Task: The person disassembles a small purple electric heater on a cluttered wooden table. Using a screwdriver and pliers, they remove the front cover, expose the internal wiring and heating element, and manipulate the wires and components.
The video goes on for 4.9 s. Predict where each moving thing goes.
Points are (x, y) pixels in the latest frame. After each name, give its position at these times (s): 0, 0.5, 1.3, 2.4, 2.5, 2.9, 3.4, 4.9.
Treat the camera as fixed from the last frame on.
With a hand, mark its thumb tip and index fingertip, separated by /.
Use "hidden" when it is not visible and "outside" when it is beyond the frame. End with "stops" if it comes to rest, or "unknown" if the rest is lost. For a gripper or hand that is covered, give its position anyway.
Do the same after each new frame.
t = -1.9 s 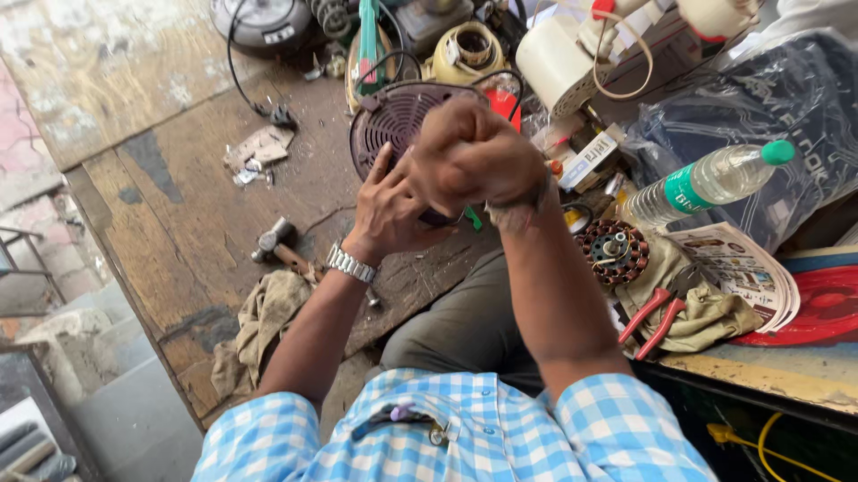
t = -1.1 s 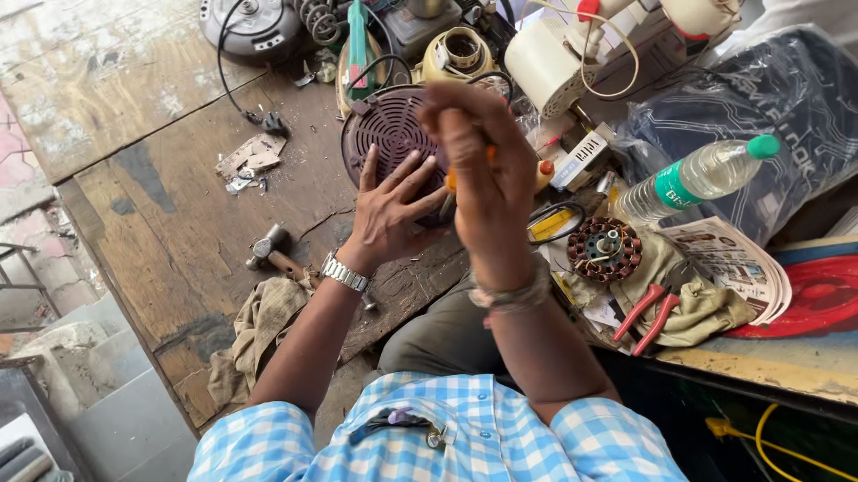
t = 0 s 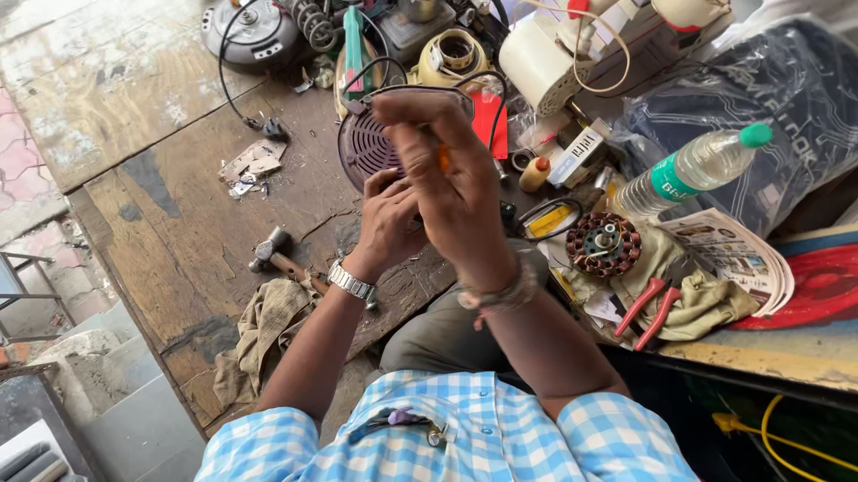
left hand: (438, 219)/(435, 196) (447, 221)/(438, 182) (443, 217)/(444, 173) (438, 219)/(443, 172) (440, 219)/(443, 173) (443, 219)/(445, 177) (436, 217)/(442, 204) (425, 221)/(432, 204)
right hand: (407, 142)/(393, 119) (396, 138)/(389, 143) (434, 92)/(418, 99) (428, 110)/(419, 104) (432, 98)/(433, 101) (422, 113)/(415, 100) (434, 93)/(440, 105) (428, 96)/(422, 98)

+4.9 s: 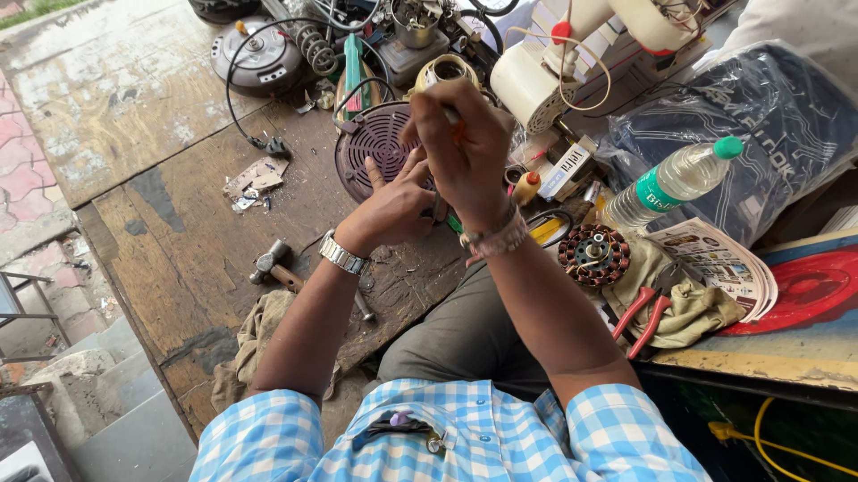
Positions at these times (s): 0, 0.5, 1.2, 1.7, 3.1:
orange-handled screwdriver: (448, 161) (452, 145) (483, 162) (510, 208) (479, 86)
left hand: (422, 229)/(428, 214) (425, 227)/(433, 211) (428, 223)/(438, 211) (395, 220)/(394, 211) (370, 163)/(343, 123)
right hand: (423, 104)/(417, 107) (425, 94)/(416, 96) (537, 80)/(504, 65) (512, 180)/(505, 188) (469, 84)/(539, 33)

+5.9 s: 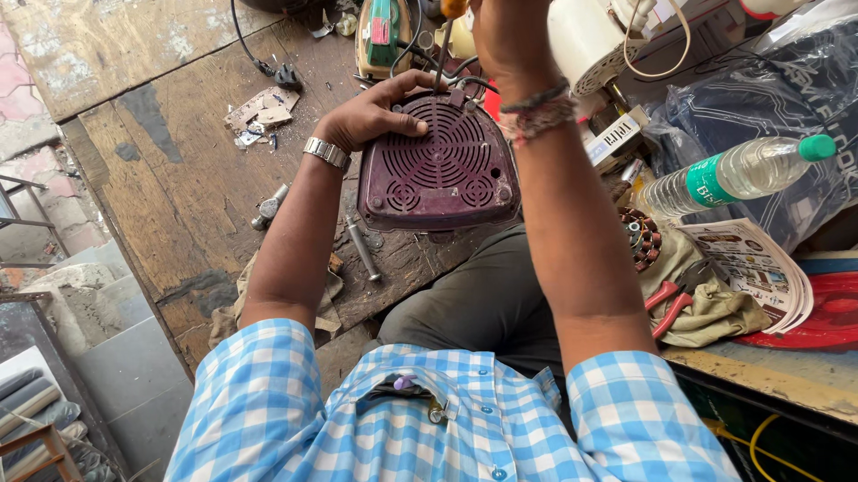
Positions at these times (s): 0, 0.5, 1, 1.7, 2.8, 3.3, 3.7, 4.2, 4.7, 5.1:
purple electric heater: (437, 161) (439, 161) (445, 170) (444, 172) (453, 192) (455, 196) (454, 192) (445, 186) (447, 195) (436, 190)
orange-handled screwdriver: hidden hidden (459, 16) (476, 10) (493, 62) (489, 76) (492, 66) (468, 46) (465, 53) (459, 44)
left hand: (427, 130)/(445, 88) (427, 132)/(446, 85) (439, 140)/(423, 91) (451, 145)/(443, 91) (462, 169)/(444, 83) (465, 173)/(446, 87) (463, 167)/(450, 104) (458, 158)/(442, 108) stops

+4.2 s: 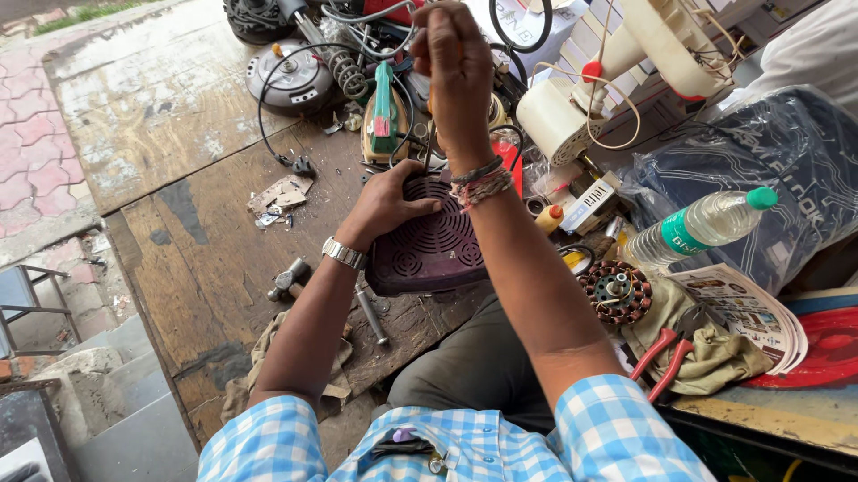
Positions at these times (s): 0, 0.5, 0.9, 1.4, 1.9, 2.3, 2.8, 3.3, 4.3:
orange-handled screwdriver: (433, 114) (429, 118) (425, 112) (422, 106) (412, 108) (415, 96) (418, 110) (418, 105) (415, 70)
right hand: (437, 20)/(412, 31) (433, 26)/(418, 84) (417, 10)/(398, 26) (398, 30)/(400, 44) (391, 23)/(386, 31) (417, 6)/(401, 27) (400, 25)/(393, 45) (402, 26)/(396, 52) (390, 42)/(388, 40)

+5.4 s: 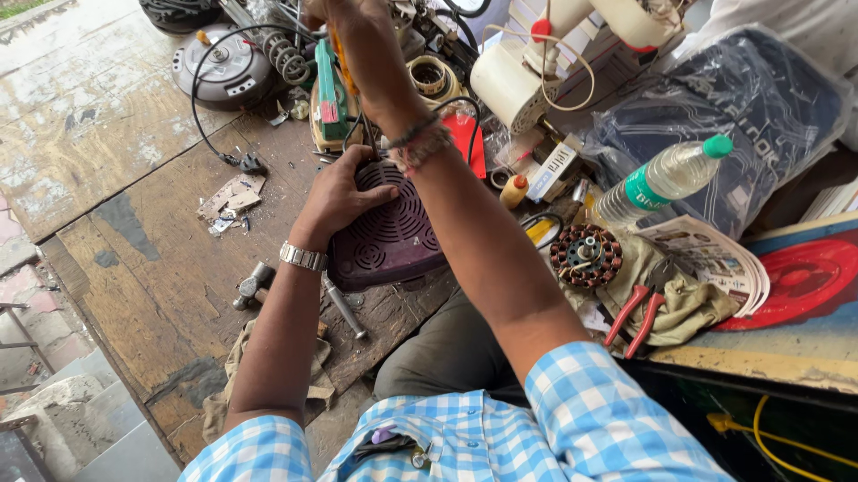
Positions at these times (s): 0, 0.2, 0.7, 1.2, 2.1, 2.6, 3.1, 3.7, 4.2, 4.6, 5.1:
purple electric heater: (389, 225) (387, 226) (388, 225) (388, 225) (388, 223) (388, 223) (386, 224) (388, 225) (390, 223) (398, 224) (426, 250)
orange-handled screwdriver: (349, 80) (351, 47) (349, 53) (353, 48) (359, 53) (359, 55) (352, 53) (355, 90) (363, 87) (446, 127) (505, 235)
left hand: (395, 193)/(375, 155) (394, 194)/(373, 154) (394, 193)/(374, 155) (395, 194)/(374, 154) (397, 193)/(380, 155) (396, 194)/(377, 156) (397, 194)/(380, 157) (398, 194)/(373, 161) (396, 194)/(375, 160) (395, 194)/(369, 157) (425, 229)/(381, 177)
right hand: outside/(313, 7) (316, 20)/(311, 27) (311, 27)/(310, 22) (322, 18)/(322, 21) (326, 23)/(322, 19) (331, 25)/(326, 32) (324, 16)/(319, 32) outside/(324, 17) (335, 8)/(329, 31) (382, 111)/(394, 109) (469, 263)/(480, 207)

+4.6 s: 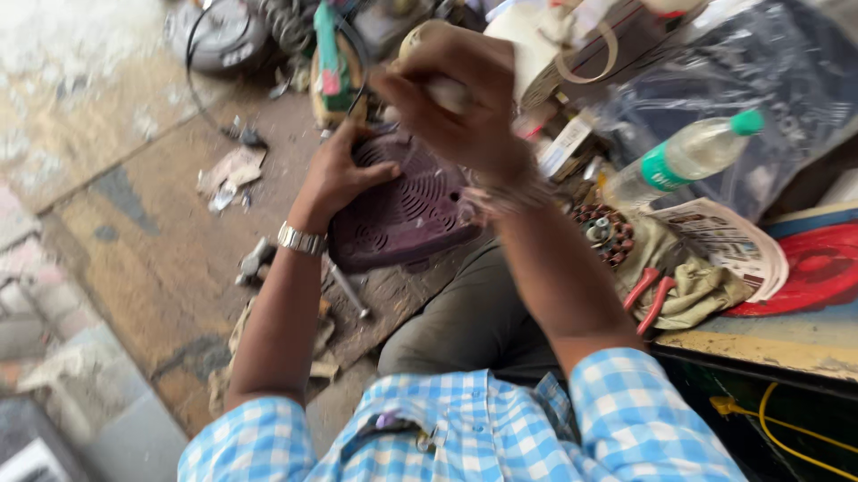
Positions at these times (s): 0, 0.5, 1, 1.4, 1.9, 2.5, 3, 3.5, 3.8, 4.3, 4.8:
purple electric heater: (399, 204) (428, 232) (410, 215) (399, 192) (341, 188) (352, 165) (353, 161) (354, 149) stops
orange-handled screwdriver: (449, 100) (511, 216) (530, 217) (591, 210) (529, 173) (475, 162) (472, 160) hidden hidden hidden hidden
small green screwdriver: hidden hidden hidden hidden (438, 161) (438, 161) (438, 161) (460, 146) (410, 141) (394, 143) (387, 145)
left hand: (396, 172)/(368, 132) (427, 210)/(381, 154) (401, 192)/(363, 158) (416, 267)/(392, 196) (325, 210)/(302, 166) (325, 138)/(318, 112) (382, 172)/(355, 121) (398, 215)/(399, 149) (398, 209)/(397, 146) (402, 214)/(401, 148) (402, 216)/(402, 148)
right hand: (378, 83)/(391, 80) (472, 245)/(485, 186) (502, 220)/(513, 176) (570, 210)/(597, 188) (531, 182)/(549, 178) (470, 179)/(467, 174) (461, 175)/(463, 172) (468, 155)/(473, 142) (448, 141)/(458, 116) (436, 142)/(442, 121) (430, 143)/(434, 120)

